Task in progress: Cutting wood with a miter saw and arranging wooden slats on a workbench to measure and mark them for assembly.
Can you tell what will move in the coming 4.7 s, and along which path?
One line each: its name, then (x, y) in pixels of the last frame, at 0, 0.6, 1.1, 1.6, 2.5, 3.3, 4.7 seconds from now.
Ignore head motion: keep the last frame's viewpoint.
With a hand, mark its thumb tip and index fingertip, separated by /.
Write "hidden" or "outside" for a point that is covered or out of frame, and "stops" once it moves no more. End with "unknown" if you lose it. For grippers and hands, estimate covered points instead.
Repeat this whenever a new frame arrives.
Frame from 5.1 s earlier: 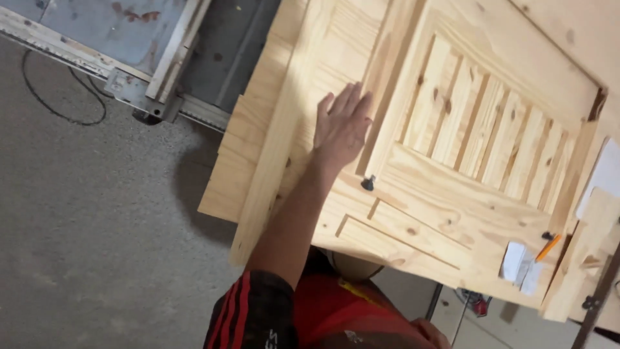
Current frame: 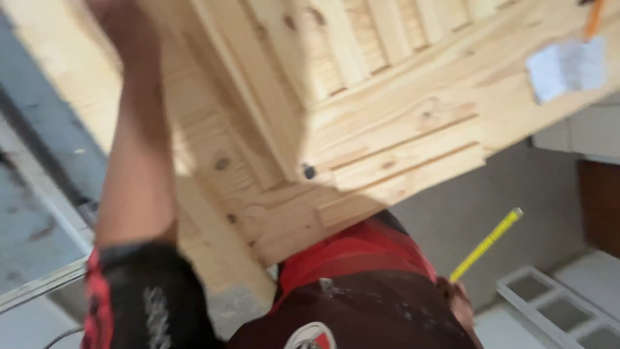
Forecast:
yellow tape measure: (455, 278) (513, 188) (506, 204) (459, 199) (451, 214) (467, 208) (539, 166)
short pine slat: (402, 186) (387, 174) (390, 202) (176, 92) (199, 71) (161, 127) (405, 169)
right hand: (444, 299)/(438, 287) (516, 174)/(505, 180) (526, 183)/(517, 190) (470, 179)/(458, 185) (459, 194)/(447, 201) (477, 191)/(465, 196) (547, 164)/(523, 165)

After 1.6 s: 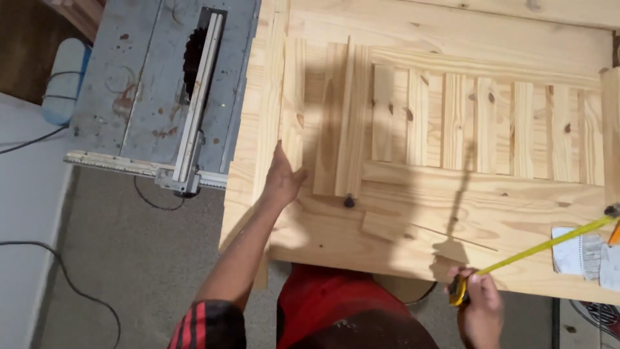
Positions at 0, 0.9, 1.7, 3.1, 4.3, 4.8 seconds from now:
yellow tape measure: (459, 289) (448, 290) (463, 306) (541, 305) (552, 293) (596, 295)
short pine slat: (294, 109) (314, 107) (277, 115) (420, 258) (410, 263) (425, 263)
left hand: (305, 170)/(278, 141) (316, 162)/(296, 139) (311, 177)/(283, 147) (395, 268)/(386, 233) (401, 267)/(385, 236) (419, 270)/(390, 224)
right hand: (475, 274)/(463, 276) (462, 274)/(448, 277) (477, 295)/(465, 295) (548, 303)/(527, 300) (560, 292)/(541, 296) (597, 294)/(602, 304)

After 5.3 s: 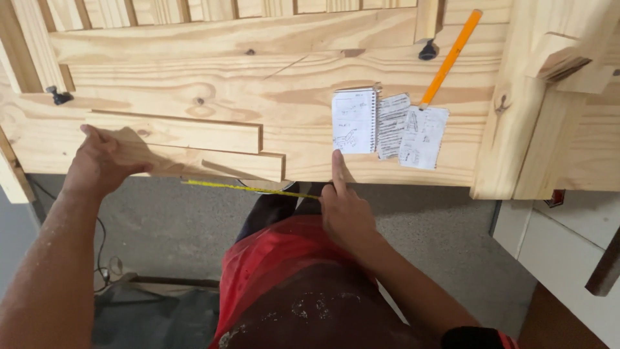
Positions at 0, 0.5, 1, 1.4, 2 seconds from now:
left hand: (133, 173)/(143, 142) (153, 165)/(79, 126) stops
right hand: (320, 199)/(333, 211) (333, 202)/(335, 208) (336, 195)/(334, 202) stops

